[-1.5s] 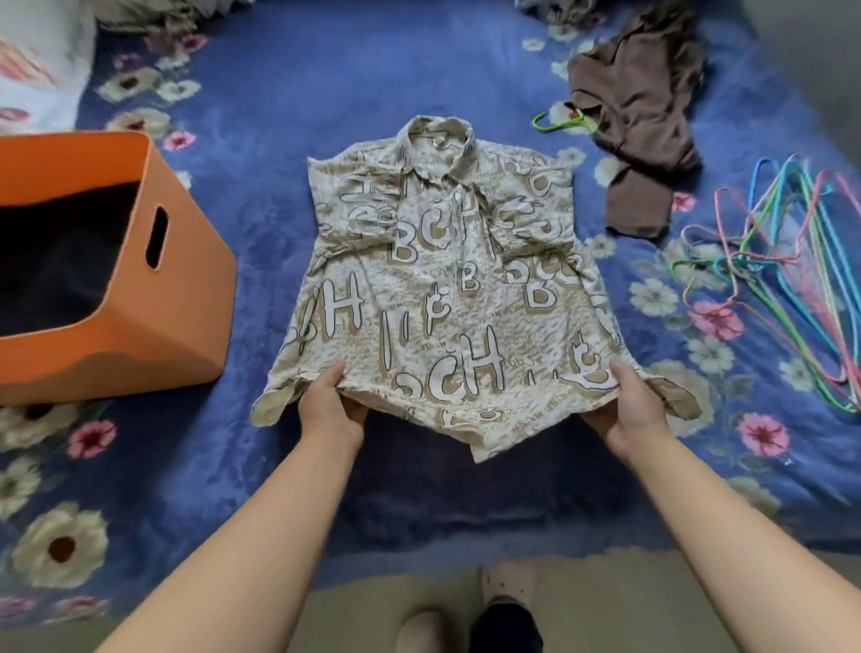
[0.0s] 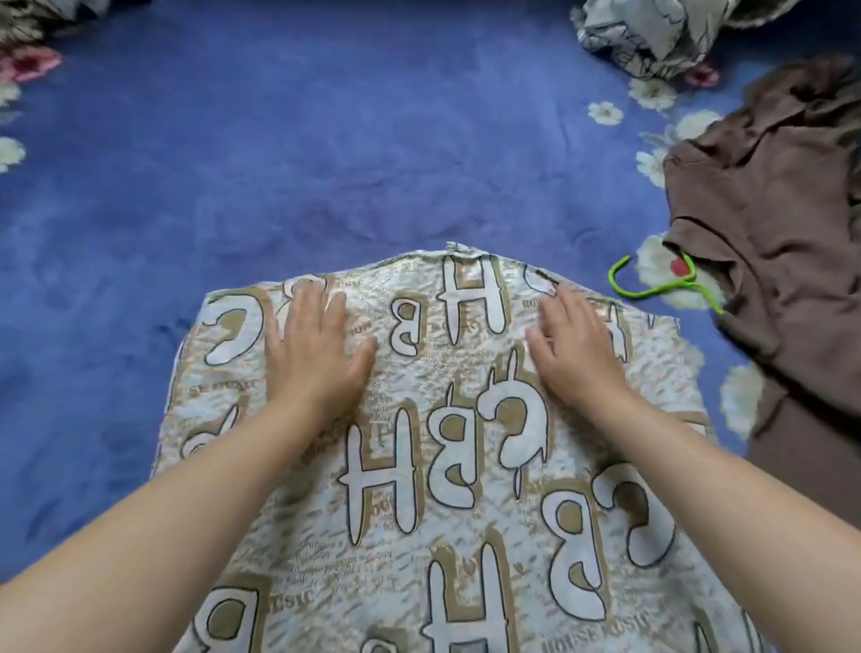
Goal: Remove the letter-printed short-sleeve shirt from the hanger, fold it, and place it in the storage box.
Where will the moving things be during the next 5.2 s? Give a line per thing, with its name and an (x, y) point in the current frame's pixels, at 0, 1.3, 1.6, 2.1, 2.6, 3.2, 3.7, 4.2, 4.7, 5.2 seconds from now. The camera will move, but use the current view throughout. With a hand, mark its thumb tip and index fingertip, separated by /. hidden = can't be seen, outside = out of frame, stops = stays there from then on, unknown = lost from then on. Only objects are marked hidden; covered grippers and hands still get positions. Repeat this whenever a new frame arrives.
letter-printed short-sleeve shirt: (444, 464) (432, 452) (438, 465) (349, 496) (245, 453) (242, 475) (282, 466) (298, 459) (306, 457) (306, 453)
left hand: (367, 325)/(337, 286) (536, 586)/(493, 493) (532, 565)/(502, 484) (200, 509)/(176, 473) (83, 514)/(110, 537) (146, 501)/(139, 499) (192, 430)/(151, 413) (271, 333)/(269, 317) (234, 326)/(215, 334) (211, 466)/(222, 462)
right hand: (528, 321)/(542, 301) (638, 506)/(696, 468) (686, 566)/(638, 503) (423, 466)/(437, 447) (220, 498)/(208, 527) (357, 607)/(294, 545) (316, 551)/(345, 485) (301, 371)/(310, 300) (294, 391)/(298, 326) (333, 330)/(331, 284)

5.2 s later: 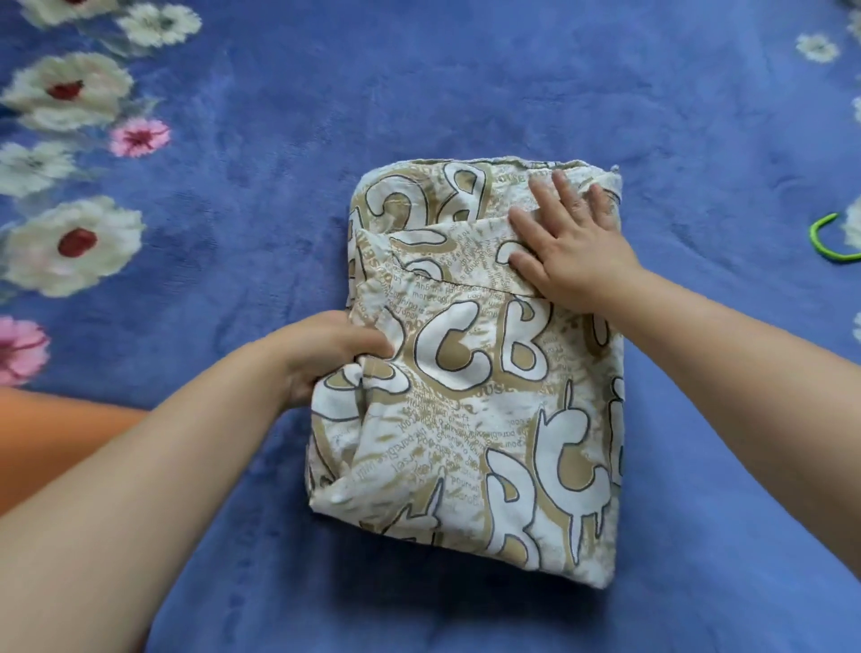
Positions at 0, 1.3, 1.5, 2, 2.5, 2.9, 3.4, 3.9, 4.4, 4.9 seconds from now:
letter-printed short-sleeve shirt: (474, 364) (463, 358) (461, 358) (472, 355) (477, 526) outside (511, 509) (494, 473) (485, 461) (523, 598)
left hand: (389, 358)/(400, 356) (317, 497)/(326, 489) (306, 510)/(309, 534) (392, 406)/(335, 416) (354, 611)/(368, 619) outside (369, 458)/(400, 471) (471, 451)/(437, 377) (425, 422)/(318, 381) outside/(437, 631)
right hand: (510, 245)/(508, 198) (461, 533)/(478, 452) (461, 527)/(478, 463) (568, 473)/(588, 463) outside/(593, 596) outside (653, 494)/(648, 495) (551, 432)/(550, 374) (546, 405)/(623, 354) (625, 523)/(609, 514)

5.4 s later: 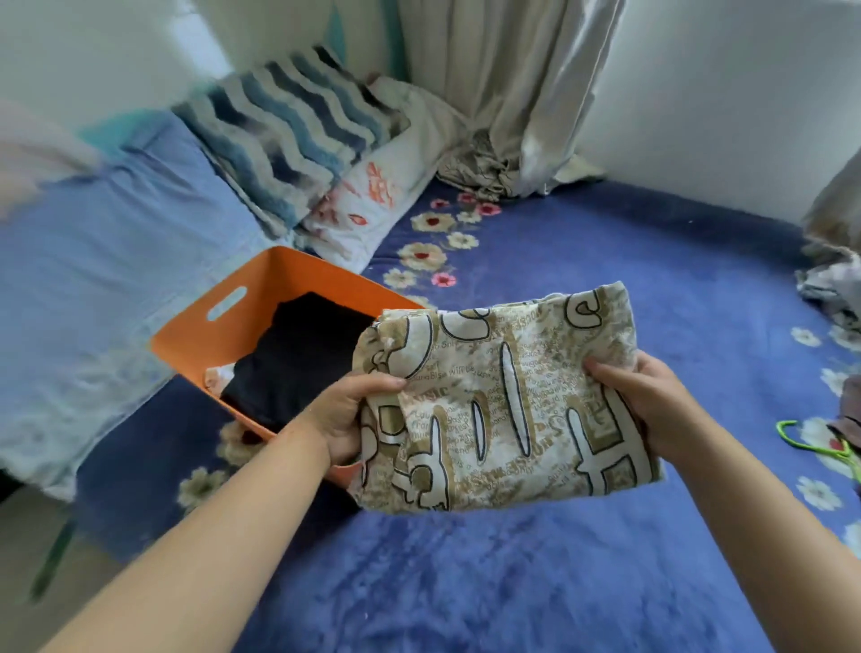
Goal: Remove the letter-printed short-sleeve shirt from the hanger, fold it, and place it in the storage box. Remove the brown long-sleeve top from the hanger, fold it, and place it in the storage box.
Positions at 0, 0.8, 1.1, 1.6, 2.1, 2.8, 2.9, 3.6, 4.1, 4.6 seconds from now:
letter-printed short-sleeve shirt: (500, 401) (354, 360) (357, 364) (356, 384) (349, 387) (348, 378) (351, 383) (352, 382) (361, 396) (353, 381)
left hand: (414, 403)/(438, 373) (266, 419)/(272, 419) (337, 357)/(339, 354) (326, 389)/(334, 351) (375, 329)/(395, 301) (353, 380)/(383, 343) (319, 408)/(366, 355) (329, 393)/(375, 322) (336, 402)/(382, 333) (347, 353)/(369, 326)
right hand: (581, 365)/(579, 360) (377, 295)/(376, 302) (373, 301)/(388, 300) (384, 316)/(396, 309) (393, 347)/(422, 333) (407, 349)/(420, 340) (402, 357)/(426, 338) (327, 452)/(380, 371) (362, 445)/(384, 373) (398, 403)/(412, 379)

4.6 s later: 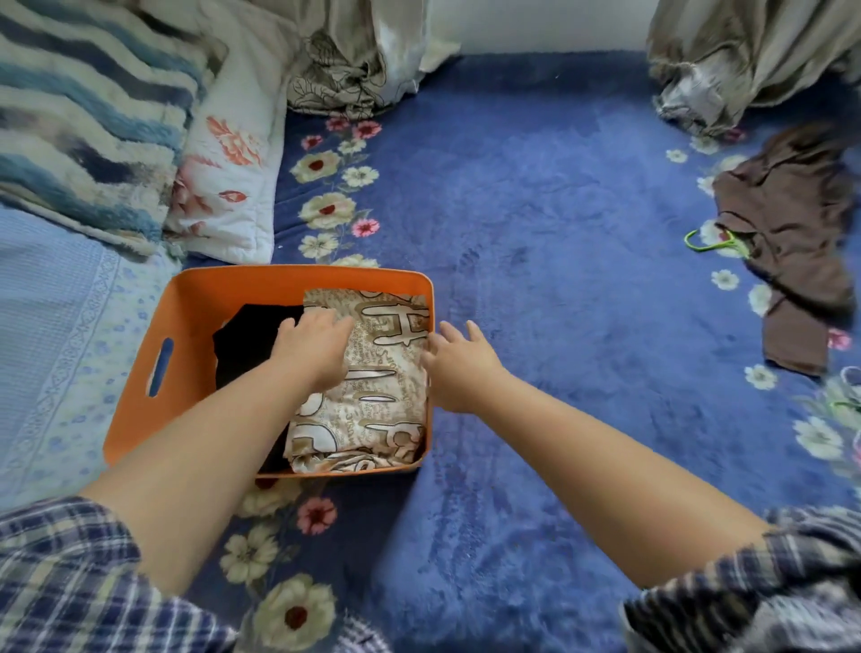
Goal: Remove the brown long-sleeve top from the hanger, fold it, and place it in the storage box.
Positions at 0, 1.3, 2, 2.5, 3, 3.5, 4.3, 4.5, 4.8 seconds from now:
brown long-sleeve top: (794, 229) (794, 229) (754, 251) (823, 218) outside outside outside outside outside
lime green hanger: (728, 242) (728, 242) (728, 242) (843, 180) outside hidden hidden hidden hidden
left hand: (346, 356)/(350, 317) (813, 259)/(792, 245) (715, 346)/(699, 308) outside/(825, 162) outside unknown
right hand: (427, 379)/(421, 349) outside (786, 299)/(777, 295) outside outside unknown

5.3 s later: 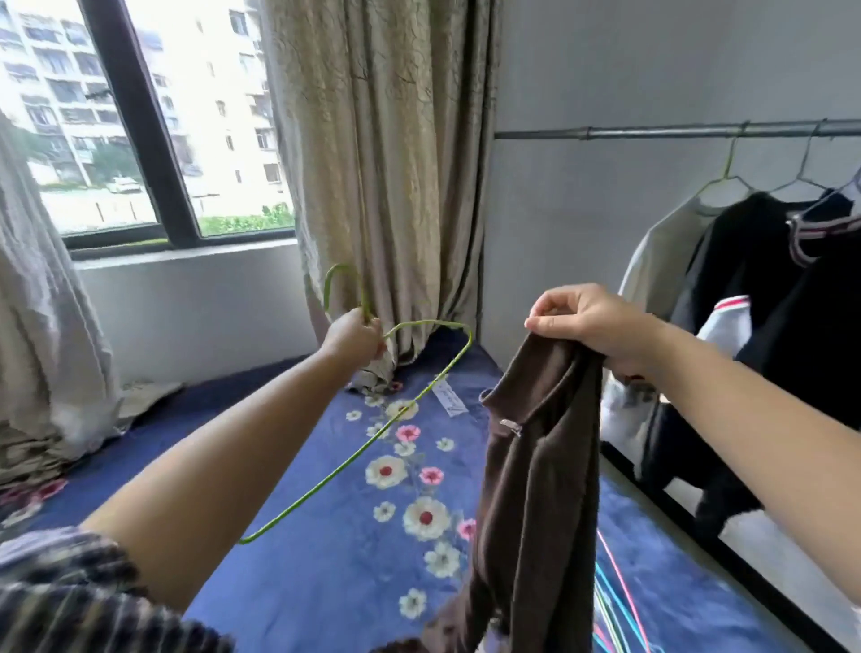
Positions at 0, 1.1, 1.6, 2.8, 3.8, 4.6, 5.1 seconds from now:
brown long-sleeve top: (538, 505) (632, 595) (508, 486) outside outside outside outside
lime green hanger: (377, 377) (509, 527) (501, 545) stops
left hand: (369, 321)/(376, 335) (528, 517)/(528, 523) (484, 465)/(491, 463) outside outside (154, 598)/(161, 596) (182, 625)/(163, 619)
right hand: (519, 328)/(532, 331) (694, 557)/(680, 569) (552, 397)/(526, 397) (331, 442)/(297, 386) (333, 580)/(351, 562) (340, 536)/(329, 537) (347, 551)/(354, 531)

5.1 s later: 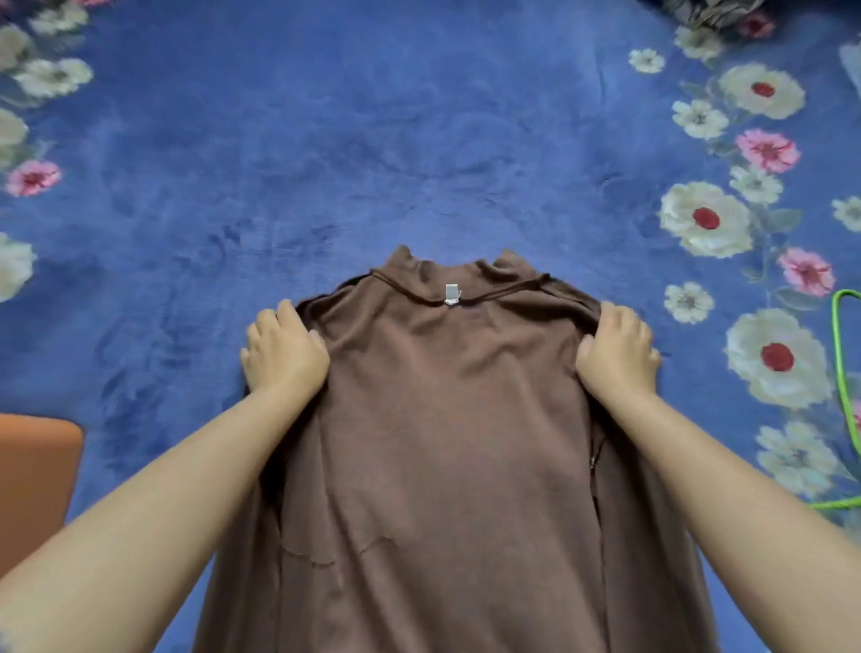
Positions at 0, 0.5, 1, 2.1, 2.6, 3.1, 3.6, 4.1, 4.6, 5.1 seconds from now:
brown long-sleeve top: (451, 471) (455, 523) (476, 560) (468, 530) (539, 580) (498, 523) (591, 567) (524, 555) (502, 524) (502, 496)
left hand: (306, 329)/(278, 304) (311, 407)/(250, 378) (264, 456)/(213, 434) (554, 591)/(528, 555) (595, 540)/(580, 500) (626, 489)/(610, 453) (685, 564)/(712, 512) (522, 527)/(532, 533) (384, 367)/(388, 389) (304, 350)/(291, 360)
right hand: (592, 337)/(609, 306) (609, 438)/(649, 436) (702, 442)/(734, 421) outside outside outside outside (702, 489)/(693, 494) (707, 479)/(662, 384) (741, 369)/(735, 385)

